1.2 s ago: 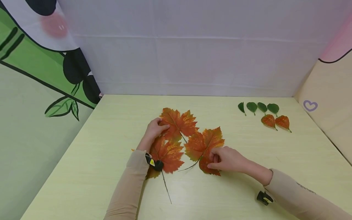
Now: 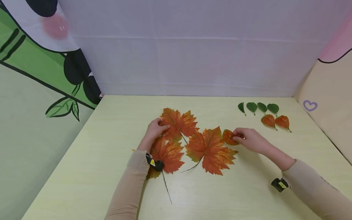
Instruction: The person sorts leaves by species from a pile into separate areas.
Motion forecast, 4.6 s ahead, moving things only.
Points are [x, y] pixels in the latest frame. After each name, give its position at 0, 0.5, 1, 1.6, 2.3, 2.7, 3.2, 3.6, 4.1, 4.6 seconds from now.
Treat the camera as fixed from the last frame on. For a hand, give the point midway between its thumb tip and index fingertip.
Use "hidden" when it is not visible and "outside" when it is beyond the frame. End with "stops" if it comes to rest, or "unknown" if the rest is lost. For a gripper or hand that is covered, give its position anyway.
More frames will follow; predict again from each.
small orange leaf: [230, 137] [248, 128] [261, 123] stops
large orange maple leaf: [179, 125] [179, 125] [179, 124] [179, 124] [179, 124] [178, 124] [176, 121] [174, 117] [155, 102] [134, 106]
left hand: [162, 124] [162, 124] [162, 124] [162, 124] [162, 123] [162, 123] [162, 122] [160, 113] [141, 99] [122, 99]
right hand: [227, 139] [245, 127] [259, 122] [260, 119] [224, 132] [213, 137] [212, 135] [213, 132] stops

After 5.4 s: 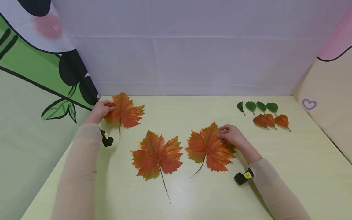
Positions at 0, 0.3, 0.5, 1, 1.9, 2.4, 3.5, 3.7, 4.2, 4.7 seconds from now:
large orange maple leaf: [157, 155] [157, 155] [157, 155] [157, 155] [157, 155] [160, 155] [157, 151] [159, 150] [160, 137] [161, 125]
left hand: [111, 106] [110, 107] [108, 106] [105, 103] [129, 133] [139, 149] [137, 151] [138, 146] [141, 131] [144, 118]

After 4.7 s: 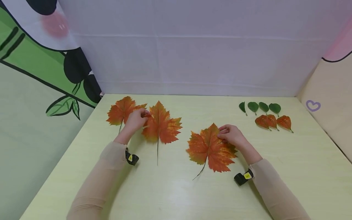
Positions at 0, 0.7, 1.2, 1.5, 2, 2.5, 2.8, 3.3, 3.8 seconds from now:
large orange maple leaf: [161, 124] [163, 114] [164, 115] [164, 116] [166, 117] [166, 118] [167, 118] [167, 116] hidden
large orange maple leaf: [210, 148] [211, 147] [210, 147] [209, 148] [210, 147] [211, 143] [211, 134] [209, 120] hidden
left hand: [145, 116] [146, 108] [147, 108] [147, 108] [149, 107] [152, 112] [152, 111] [152, 106] unknown
right hand: [213, 132] [213, 132] [212, 132] [211, 132] [210, 132] [211, 127] [209, 119] [207, 107] unknown

